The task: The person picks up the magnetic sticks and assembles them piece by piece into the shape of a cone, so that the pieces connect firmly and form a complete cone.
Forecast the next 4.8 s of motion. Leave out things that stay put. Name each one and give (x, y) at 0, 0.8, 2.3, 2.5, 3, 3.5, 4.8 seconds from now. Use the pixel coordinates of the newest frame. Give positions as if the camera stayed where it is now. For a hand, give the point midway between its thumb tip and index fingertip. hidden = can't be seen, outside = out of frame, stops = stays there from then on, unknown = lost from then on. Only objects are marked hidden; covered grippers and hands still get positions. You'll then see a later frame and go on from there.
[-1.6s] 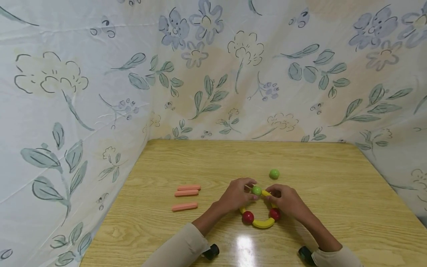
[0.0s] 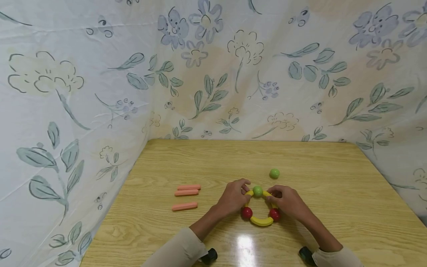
pink magnetic stick: (185, 207) (185, 207) (187, 207) (190, 206) (208, 195) (233, 184) (255, 179)
left hand: (253, 191) (238, 196) (192, 206) (194, 205) (212, 196) (236, 186) (258, 182)
right hand: (269, 197) (259, 189) (275, 204) (273, 207) (270, 207) stops

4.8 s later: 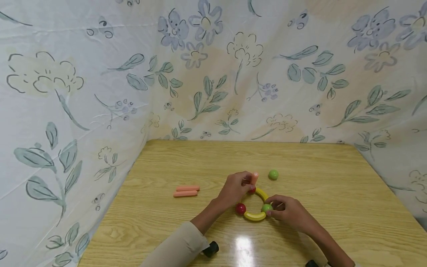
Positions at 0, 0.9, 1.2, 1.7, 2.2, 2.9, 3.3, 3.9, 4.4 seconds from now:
pink magnetic stick: (185, 194) (185, 194) (185, 194) (185, 194) (186, 193) (188, 196) (193, 194) (212, 189) (228, 184)
left hand: (257, 183) (237, 187) (217, 187) (192, 192) (188, 196) (189, 200) (196, 196) (215, 191) (232, 187)

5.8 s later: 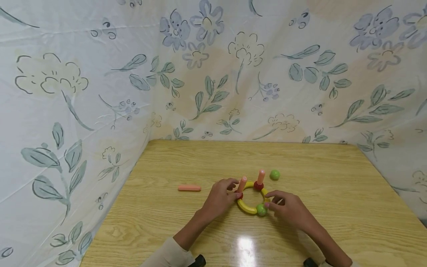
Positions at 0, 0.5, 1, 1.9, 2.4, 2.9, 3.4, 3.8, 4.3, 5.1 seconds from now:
pink magnetic stick: (261, 177) (261, 178) (262, 179) (268, 195) (260, 201) stops
pink magnetic stick: (242, 185) (241, 185) (242, 185) (249, 180) (255, 181) stops
left hand: (243, 190) (243, 194) (242, 194) (250, 188) (257, 189) (258, 188) (238, 181) (213, 180) (194, 185) (188, 190)
right hand: (266, 202) (262, 185) (261, 188) (266, 206) (260, 215) stops

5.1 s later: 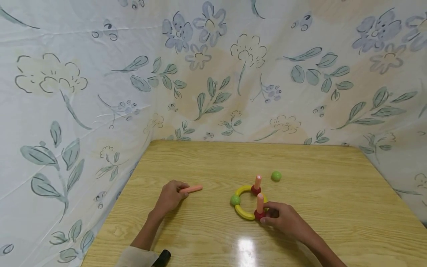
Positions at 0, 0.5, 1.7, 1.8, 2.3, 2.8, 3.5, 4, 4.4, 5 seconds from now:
pink magnetic stick: (191, 190) (197, 183) (238, 188) stops
left hand: (190, 192) (198, 187) (242, 192) (243, 192) (244, 194) (244, 194) (243, 195) (243, 195) (243, 195) (244, 191)
right hand: (261, 217) (261, 217) (261, 217) (261, 217) (262, 216) (266, 208) (277, 176) (276, 176) (275, 179) (275, 182)

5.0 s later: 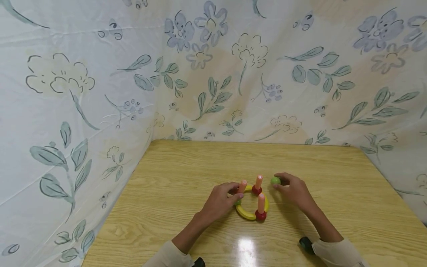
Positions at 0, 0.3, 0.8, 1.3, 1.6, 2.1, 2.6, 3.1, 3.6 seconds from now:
green magnetic ball: (276, 182) (271, 179) (265, 174) (258, 177) (254, 178) stops
right hand: (276, 182) (272, 178) (267, 173) (259, 177) (256, 178) (253, 179) (261, 188) (258, 208) (259, 203)

